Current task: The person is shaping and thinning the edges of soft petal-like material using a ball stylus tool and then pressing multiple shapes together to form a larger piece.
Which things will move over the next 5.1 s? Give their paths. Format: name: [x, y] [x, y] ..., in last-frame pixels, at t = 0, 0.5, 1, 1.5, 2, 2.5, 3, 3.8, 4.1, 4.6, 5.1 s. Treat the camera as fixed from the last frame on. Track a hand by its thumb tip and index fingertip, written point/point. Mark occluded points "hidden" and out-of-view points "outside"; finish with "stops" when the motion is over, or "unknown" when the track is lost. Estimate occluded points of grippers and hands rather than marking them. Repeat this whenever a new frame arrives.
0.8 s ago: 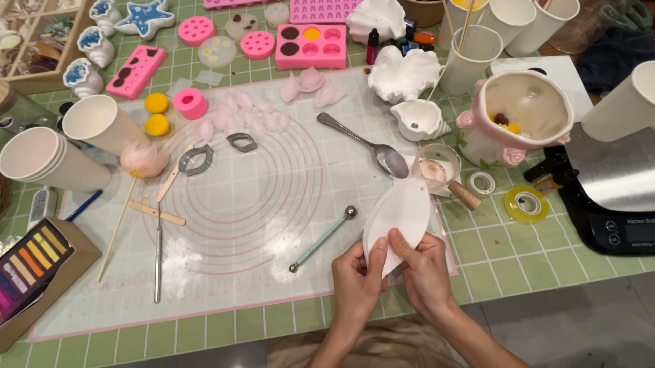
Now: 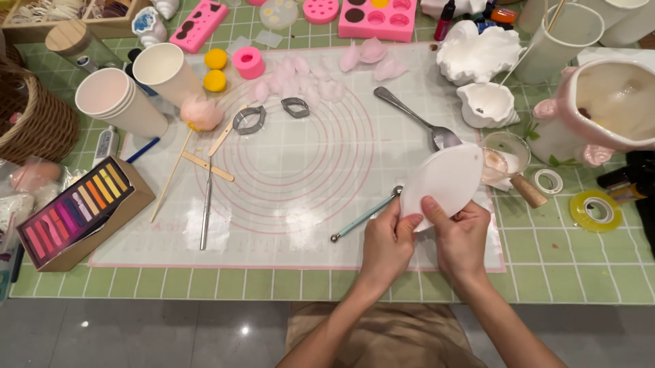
white leaf-shaped veiner mold, top half: [442, 186] [443, 187] [456, 205] [448, 212] [426, 201] [454, 202] [454, 201] [451, 205] hidden hidden hidden
white leaf-shaped veiner mold, bottom half: hidden hidden hidden hidden [467, 220] [492, 213] [492, 209] [487, 212] [483, 192] stops
thin pale pink petal: hidden hidden hidden hidden [446, 241] [460, 240] [460, 237] [463, 243] [456, 235] [442, 228] [448, 223]
left hand: [418, 216]/[412, 220] [423, 220]/[417, 206] [455, 265]/[452, 233] [440, 238]/[436, 225] [412, 224]/[407, 204] [448, 251]/[452, 232] [465, 264]/[451, 236] [453, 248]/[457, 246] [438, 241]/[452, 243] [436, 239]/[430, 239] [369, 221]/[363, 215]
right hand: [429, 201]/[426, 195] [432, 197]/[427, 190] [449, 217]/[443, 219] [464, 231]/[444, 223] [470, 245]/[451, 234] [482, 254]/[473, 235] [483, 251]/[476, 236] [480, 253]/[484, 243] [511, 238]/[500, 228] [509, 206]/[434, 173] [500, 196]/[444, 173]

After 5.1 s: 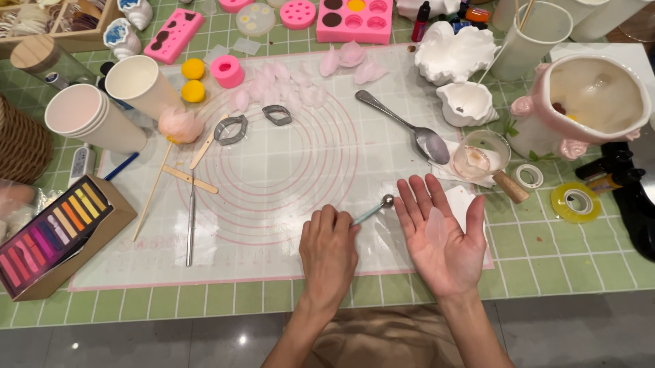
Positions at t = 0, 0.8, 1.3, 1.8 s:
teal ball stylus with metal ends: [360, 220] [405, 238] [403, 226] [408, 236]
left hand: [359, 230]/[352, 224] [406, 247]/[393, 244] [403, 233]/[386, 241] [408, 242]/[392, 244]
right hand: [485, 197]/[430, 178] [489, 203]/[445, 183] [481, 197]/[433, 187] [486, 198]/[432, 185]

